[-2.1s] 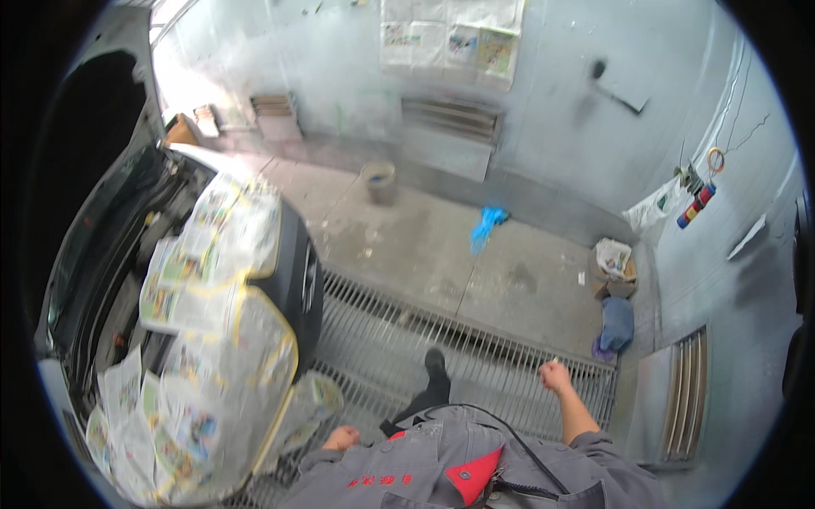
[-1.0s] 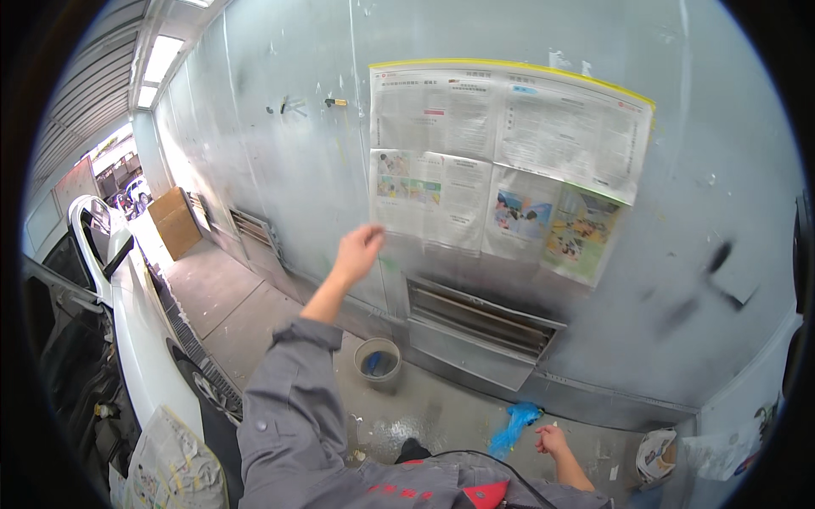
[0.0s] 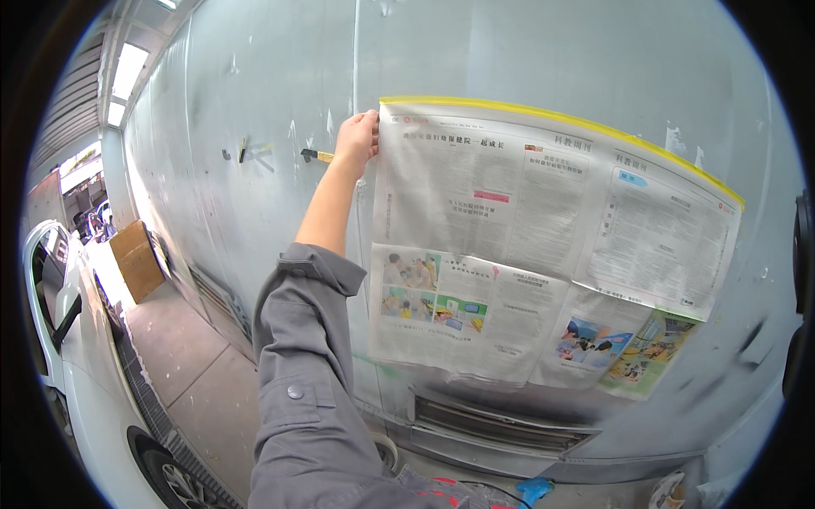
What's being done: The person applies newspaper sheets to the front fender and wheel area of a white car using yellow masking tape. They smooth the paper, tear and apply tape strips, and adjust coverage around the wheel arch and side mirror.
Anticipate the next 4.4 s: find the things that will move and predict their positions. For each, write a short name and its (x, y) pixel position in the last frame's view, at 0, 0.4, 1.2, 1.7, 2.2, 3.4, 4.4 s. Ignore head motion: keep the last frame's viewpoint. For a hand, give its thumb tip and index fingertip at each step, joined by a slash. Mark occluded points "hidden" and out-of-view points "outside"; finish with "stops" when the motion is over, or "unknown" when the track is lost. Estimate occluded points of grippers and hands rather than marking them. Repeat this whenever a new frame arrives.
newspaper sheet with yellow tape edge: (541, 242) (536, 248) (547, 259) (669, 328) outside hidden hidden
roll of yellow masking tape: hidden hidden outside (615, 467) (759, 411) hidden hidden
left hand: (376, 112)/(386, 118) (378, 92)/(377, 102) (329, 82)/(338, 86) unknown
right hand: (553, 505)/(548, 506) (548, 507)/(543, 507) outside (609, 468)/(602, 469) (729, 417)/(756, 400) unknown

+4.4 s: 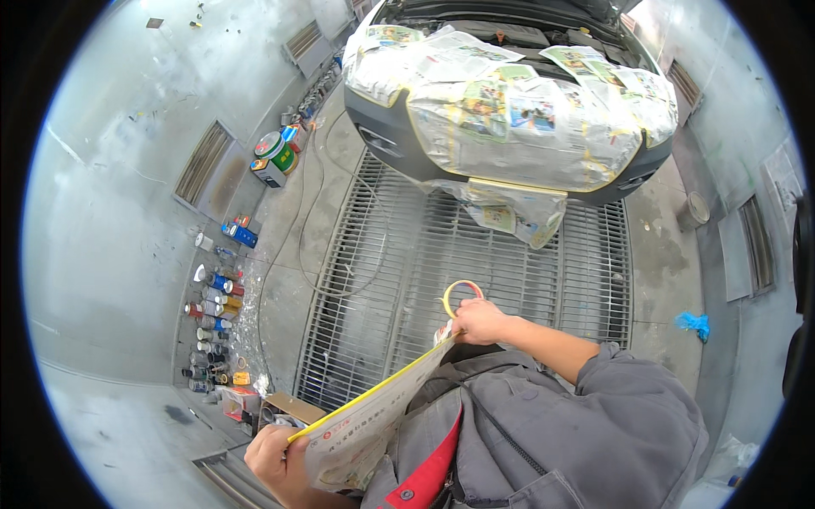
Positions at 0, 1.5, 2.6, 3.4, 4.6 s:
newspaper sheet with yellow tape edge: (369, 420) (211, 141) (263, 63) (319, 29) (347, 28)
roll of yellow masking tape: (463, 299) (296, 132) (312, 88) (342, 72) (324, 73)
left hand: (303, 432)/(293, 438) (185, 119)/(184, 117) (255, 41)/(255, 39) (317, 4)/(318, 5) (355, 1)/(357, 1)
right hand: (460, 339)/(461, 335) (282, 147)/(285, 147) (302, 92)/(303, 94) (336, 71)/(336, 73) (327, 69)/(327, 71)

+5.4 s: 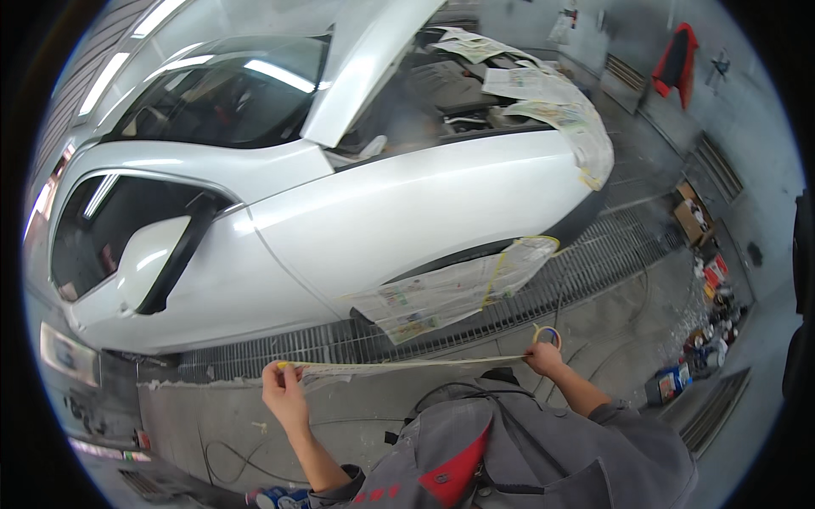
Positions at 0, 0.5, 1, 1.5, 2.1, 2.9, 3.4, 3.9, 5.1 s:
newspaper sheet with yellow tape edge: (395, 368) (396, 375) (445, 370) (527, 364) (549, 367) (524, 362) (543, 366) (585, 345) (565, 336)
roll of yellow masking tape: (546, 340) (544, 340) (584, 358) (643, 374) (661, 370) (650, 350) (655, 346) (674, 318) (651, 317)
left hand: (286, 366)/(288, 363) (283, 381)/(283, 379) (338, 353)/(338, 351) (477, 328)/(474, 327) (512, 344)/(510, 345) (475, 350)/(474, 351) (467, 363)/(465, 363) (518, 349)/(517, 351) (504, 353)/(501, 356)
right hand: (525, 360)/(526, 359) (524, 362)/(525, 360) (565, 376)/(564, 373) (626, 384)/(624, 384) (647, 380)/(646, 379) (633, 362)/(633, 360) (640, 357)/(639, 357) (662, 329)/(661, 329) (641, 329)/(637, 330)

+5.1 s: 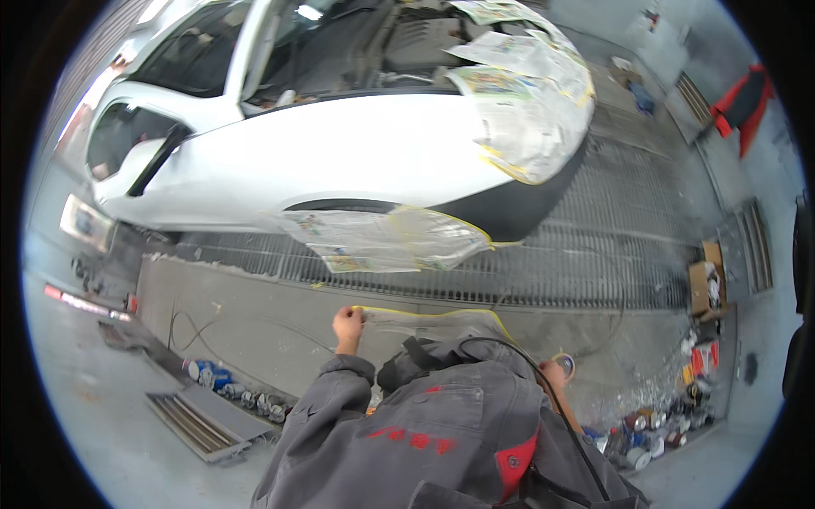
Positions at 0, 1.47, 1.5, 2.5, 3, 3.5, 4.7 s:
newspaper sheet with yellow tape edge: (433, 327) (573, 294) (572, 293) (355, 285) (310, 214) (303, 177) (307, 166)
roll of yellow masking tape: (562, 366) (655, 296) (652, 291) (519, 276) (463, 249) (439, 252) (441, 241)
left hand: (358, 309)/(358, 311) (484, 305)/(483, 306) (475, 315)/(475, 315) (264, 195)/(260, 195) (254, 106)/(254, 104) (282, 66)/(285, 61) (269, 63)/(271, 60)
right hand: (540, 371)/(537, 370) (640, 308)/(639, 308) (638, 301)/(637, 301) (498, 295)/(503, 294) (436, 258)/(443, 262) (414, 239)/(416, 244) (420, 224)/(424, 225)

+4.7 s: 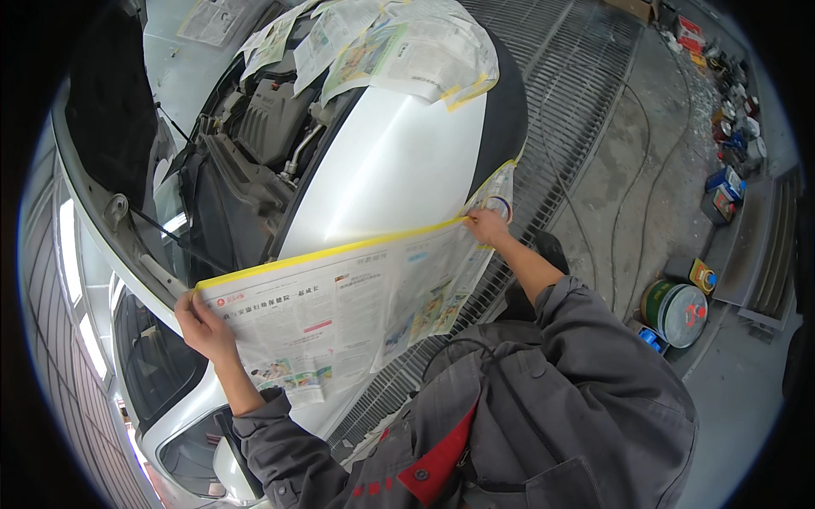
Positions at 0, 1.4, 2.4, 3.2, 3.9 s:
newspaper sheet with yellow tape edge: (344, 312) (360, 336) (354, 344) (343, 349) (335, 351)
roll of yellow masking tape: (497, 210) (493, 200) (488, 197) stops
left hand: (194, 296)/(192, 291) (240, 401)/(238, 399) (242, 409)/(241, 407) (227, 379)/(227, 378) (208, 394)/(205, 391)

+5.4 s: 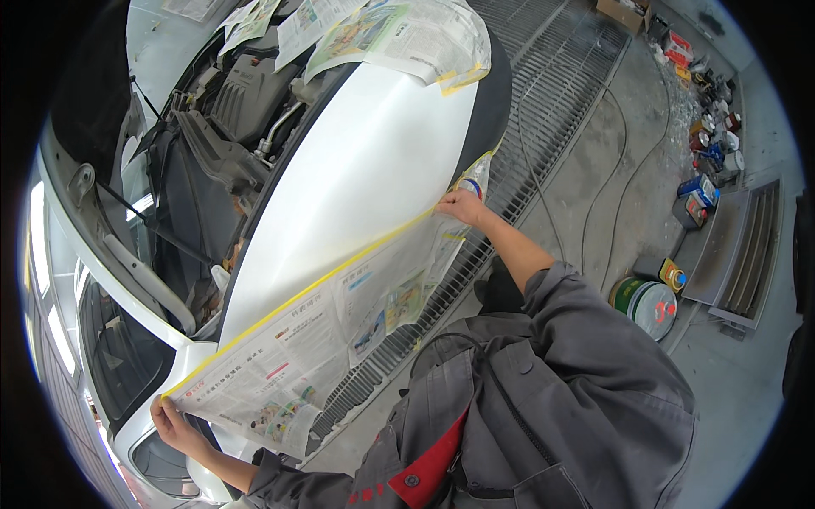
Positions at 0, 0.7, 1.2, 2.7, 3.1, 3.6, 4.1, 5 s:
newspaper sheet with yellow tape edge: (318, 331) (322, 324) (316, 315) (307, 333) (308, 319) (307, 311) (305, 318) (305, 318)
roll of yellow masking tape: (469, 191) (470, 200) (461, 225) (422, 252) (335, 279) (291, 313) (378, 380) hidden
left hand: (163, 401)/(162, 396) (150, 393)/(152, 388) (144, 380)/(145, 375) (163, 354)/(160, 350) (174, 337)/(170, 337) (169, 343)/(168, 341) (365, 381)/(365, 374) (282, 411)/(284, 411)
right hand: (436, 208)/(438, 209) (438, 207)/(440, 207) (439, 219)/(445, 202) (392, 263)/(394, 232) (325, 310)/(303, 285) (302, 341)/(281, 336) (392, 402)/(388, 405) (567, 310)/(567, 312)

